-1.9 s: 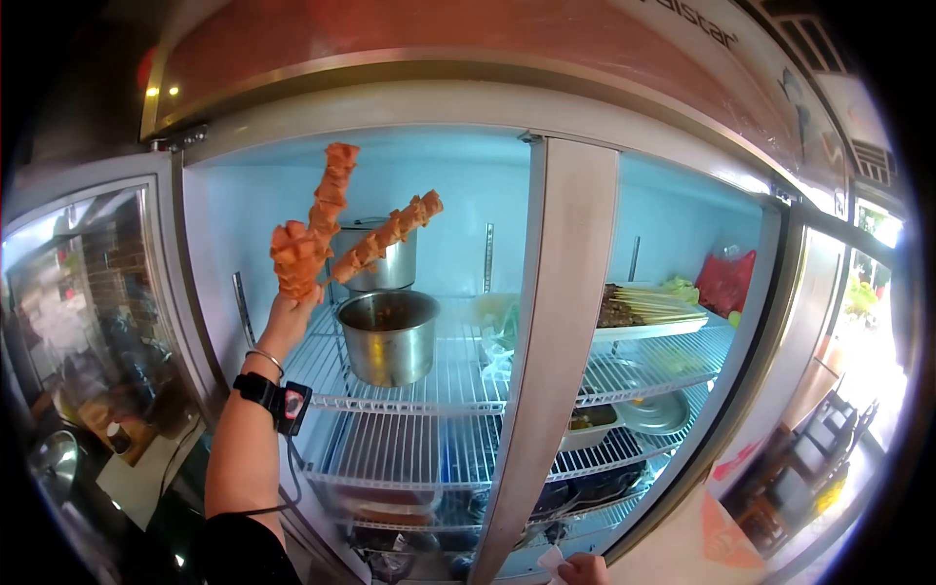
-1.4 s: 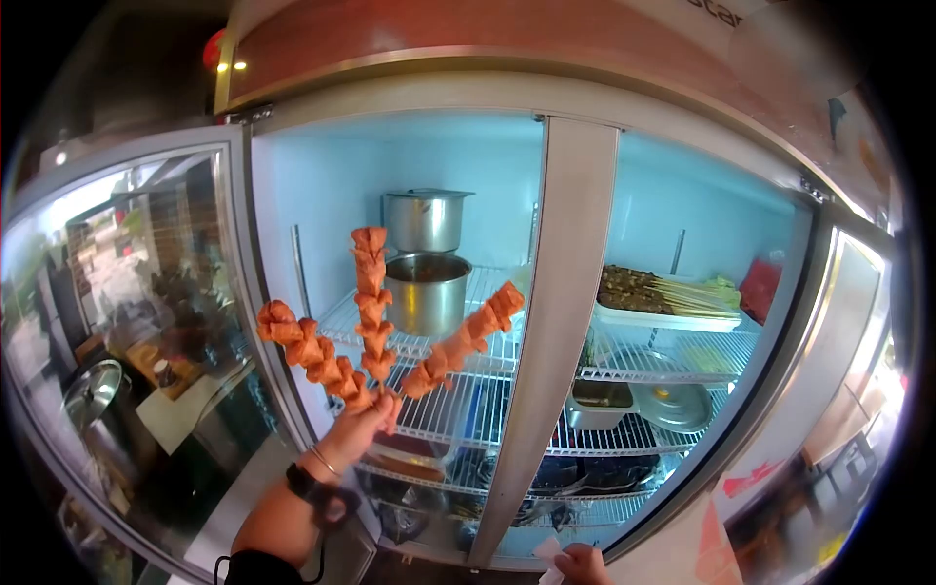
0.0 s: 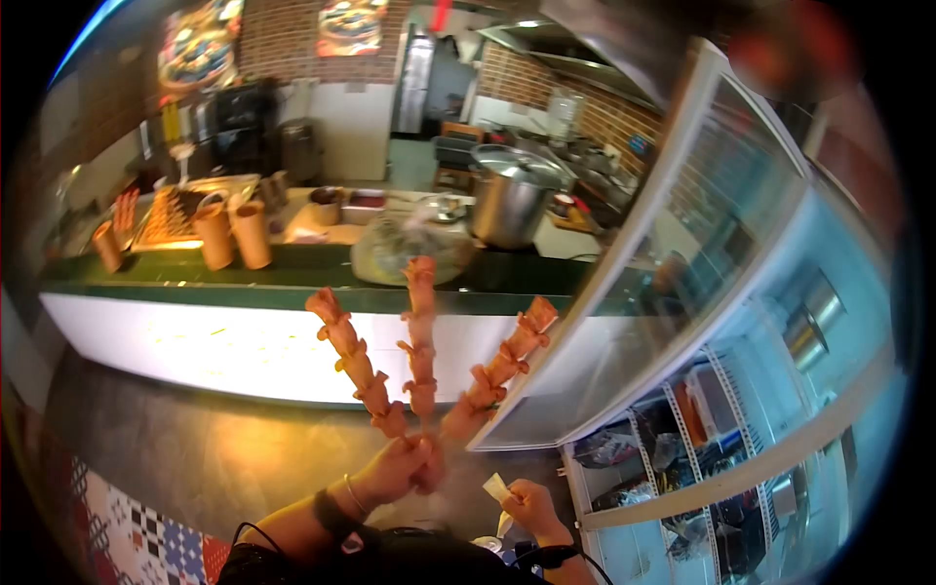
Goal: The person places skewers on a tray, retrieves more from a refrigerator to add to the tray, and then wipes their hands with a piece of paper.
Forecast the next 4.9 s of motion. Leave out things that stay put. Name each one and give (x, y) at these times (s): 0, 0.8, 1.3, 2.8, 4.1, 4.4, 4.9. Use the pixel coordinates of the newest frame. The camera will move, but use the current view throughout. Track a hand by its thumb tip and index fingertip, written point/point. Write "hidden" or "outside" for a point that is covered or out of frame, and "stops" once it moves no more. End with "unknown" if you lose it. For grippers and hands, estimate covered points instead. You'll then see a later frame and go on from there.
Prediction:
spiral-cut sausage skewer: (502, 366) (139, 330) (93, 308) (71, 241) (92, 225) stops
spiral-cut sausage skewer: (421, 336) (106, 361) (67, 340) (52, 252) (79, 230) stops
spiral-cut sausage skewer: (355, 363) (101, 401) (68, 371) (46, 265) (71, 240) stops
piece of white paper: (499, 494) (239, 401) (164, 336) (124, 257) (114, 227) stops
left hand: (429, 435)/(426, 466) (147, 390)/(155, 403) (103, 345)/(110, 350) (65, 260)/(67, 264) (82, 242)/(82, 246) stops
right hand: (507, 495)/(512, 497) (246, 404)/(259, 398) (165, 332)/(176, 334) (133, 249)/(132, 248) (126, 224)/(130, 224) (129, 231)/(133, 233) (132, 231)/(134, 237)

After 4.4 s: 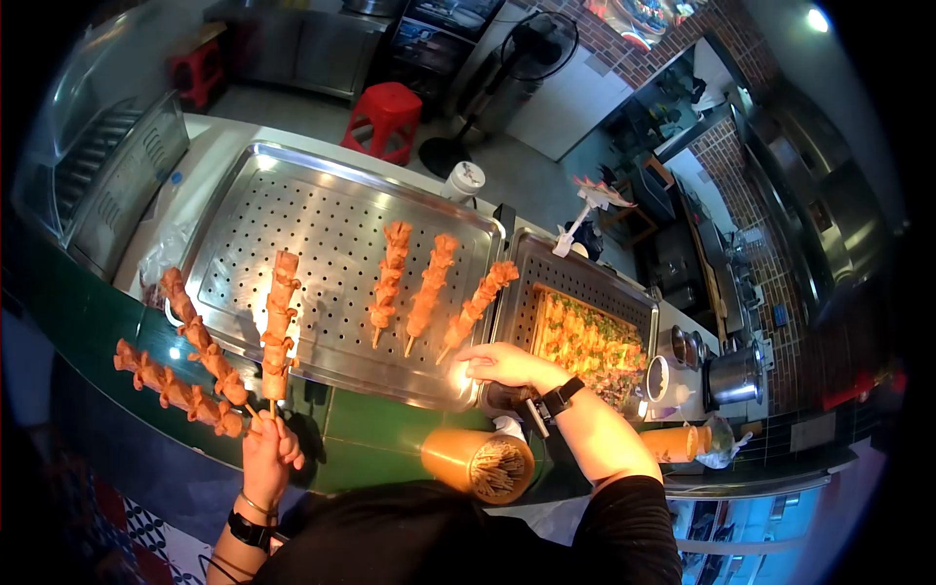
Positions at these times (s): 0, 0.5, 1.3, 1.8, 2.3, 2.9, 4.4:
spiral-cut sausage skewer: (278, 326) (286, 332) (298, 335) (298, 338) stops
spiral-cut sausage skewer: (202, 339) (209, 346) (218, 347) (222, 349) (226, 350) stops
spiral-cut sausage skewer: (178, 390) (189, 397) (195, 397) (198, 398) (203, 397) (205, 398) (210, 398)
left hand: (266, 413)/(277, 429) (276, 417)/(289, 433) (285, 420)/(296, 438) stops
right hand: (469, 369)/(457, 355) (459, 355)/(446, 355) (446, 351)/(439, 354) (447, 349)/(441, 353) (447, 348)/(440, 352) stops

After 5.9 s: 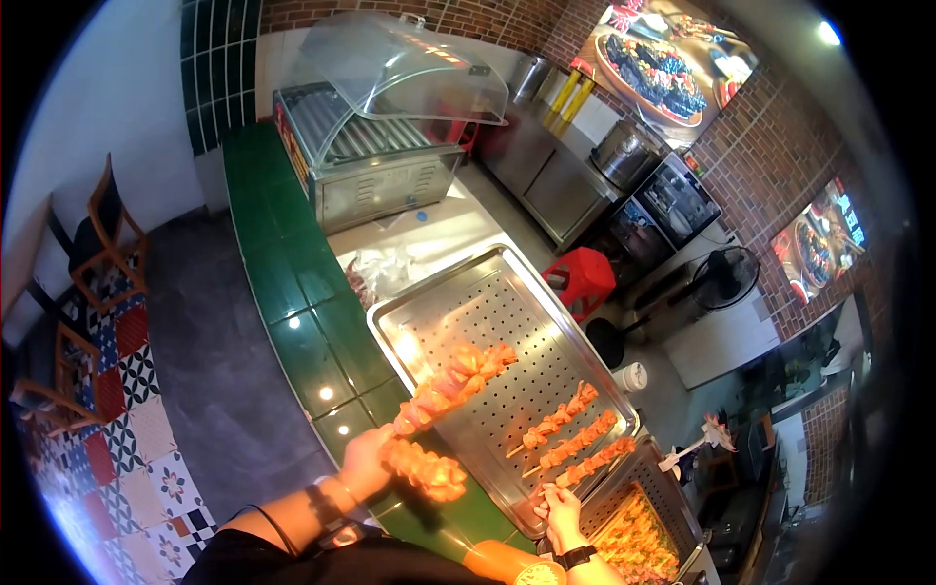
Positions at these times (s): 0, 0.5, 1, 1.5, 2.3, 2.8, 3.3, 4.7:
spiral-cut sausage skewer: (450, 377) (469, 394) (471, 393) (475, 394) (473, 389) (516, 375) (503, 363) (513, 373)
spiral-cut sausage skewer: (453, 389) (474, 412) (489, 424) (485, 425) (462, 401) (454, 348) (456, 348) (469, 351)
spiral-cut sausage skewer: (424, 469) (447, 483) (454, 489) (458, 491) (435, 480) (405, 384) (426, 375) (432, 380)
left hand: (405, 445)/(406, 433) (402, 443)/(402, 435) (394, 429)/(394, 427) (399, 430)/(397, 430) (405, 436)/(405, 431) (468, 424)/(465, 439) (476, 413)/(473, 431) (479, 421)/(475, 434)

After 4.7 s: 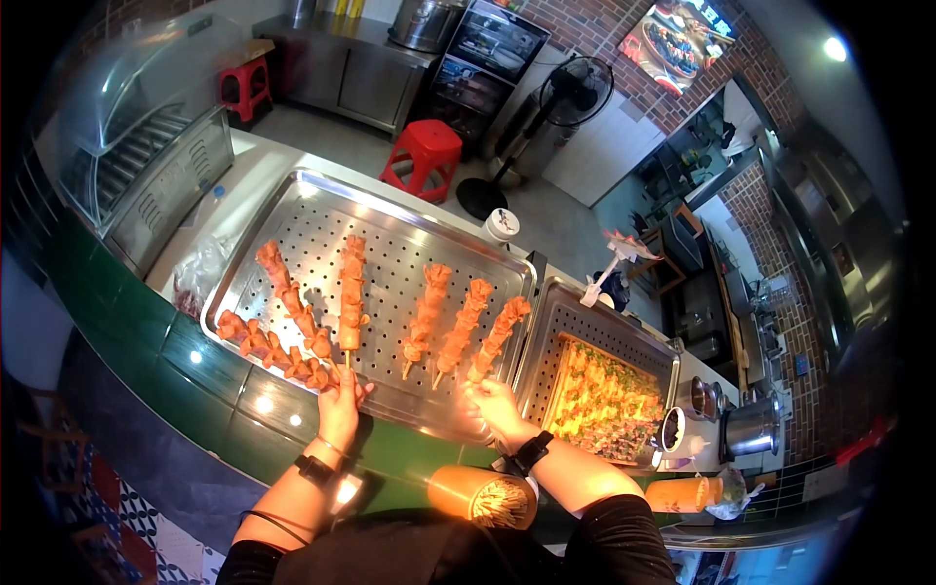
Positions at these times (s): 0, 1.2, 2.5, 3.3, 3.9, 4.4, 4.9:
spiral-cut sausage skewer: (351, 295) (447, 297) (492, 342) (479, 359) (478, 346) stops
spiral-cut sausage skewer: (294, 301) (342, 295) (288, 359) (315, 353) (349, 339) (373, 332) (403, 333)
spiral-cut sausage skewer: (276, 352) (292, 367) (290, 404) (330, 408) (376, 403) (400, 402) (426, 478)
left hand: (345, 365)/(352, 379) (403, 391)/(415, 410) (375, 398)/(378, 406) (385, 407)/(380, 407) (413, 400)/(409, 392) (422, 397)/(429, 384) (415, 420)/(414, 420)
right hand: (469, 388)/(463, 384) (439, 397)/(431, 397) (467, 385)/(467, 378) (459, 394)/(464, 389) (457, 388)/(464, 396) (461, 394)/(460, 395) (473, 383)/(470, 378)

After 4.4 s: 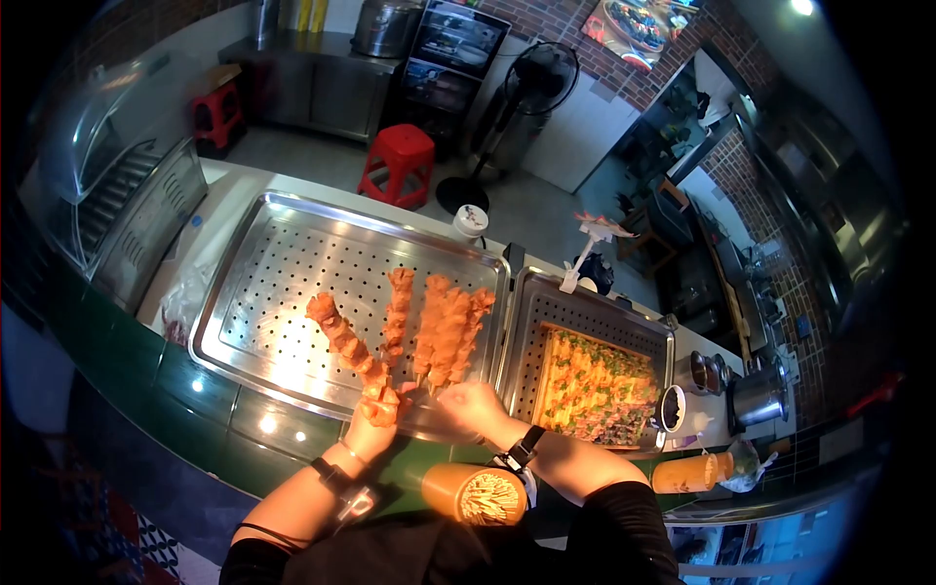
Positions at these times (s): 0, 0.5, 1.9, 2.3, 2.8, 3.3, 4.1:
spiral-cut sausage skewer: (347, 342) (376, 339) (442, 360) (436, 339) (434, 339) (440, 337) (424, 336)
spiral-cut sausage skewer: (380, 408) (414, 482) (392, 489) (313, 394) (313, 382) (310, 376) (320, 373)
left hand: (402, 402)/(407, 388) (397, 425)/(396, 425) (386, 439)/(393, 426) (349, 427)/(357, 431) (351, 423)/(356, 432) (348, 420)/(356, 434) (353, 415)/(361, 429)
right hand: (442, 394)/(443, 395) (445, 383)/(442, 378) (452, 344)/(451, 321) (447, 329)/(450, 306) (448, 323)/(452, 303) (460, 320)/(465, 303) (428, 321)/(445, 313)

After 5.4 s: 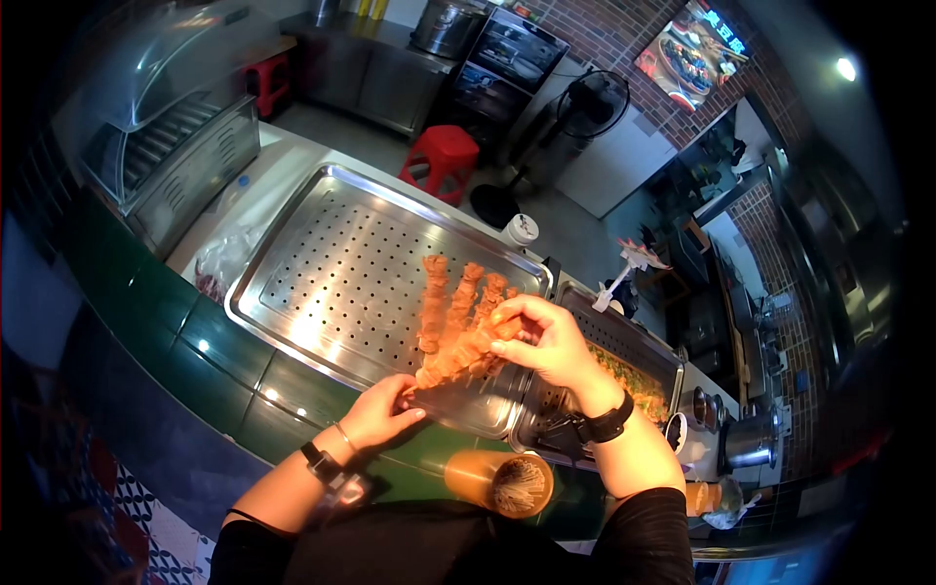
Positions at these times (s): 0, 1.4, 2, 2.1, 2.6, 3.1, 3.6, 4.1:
spiral-cut sausage skewer: (465, 351) (435, 314) (414, 290) (416, 290) (429, 290) stops
spiral-cut sausage skewer: (508, 349) (508, 349) (508, 349) (521, 333) (537, 348) stops
left hand: (422, 410)/(416, 384) (416, 364)/(397, 323) (423, 324)/(408, 297) (425, 323)/(412, 296) (437, 325)/(428, 300) (429, 327)/(418, 304) (402, 338)/(389, 315) (393, 385)/(386, 361)
right hand: (495, 347)/(495, 315) (451, 310)/(452, 273) (544, 290)/(540, 275) (544, 292)/(533, 282) (567, 310)/(557, 306) (568, 309)/(561, 297) (576, 322)/(573, 310) (579, 378)/(567, 367)

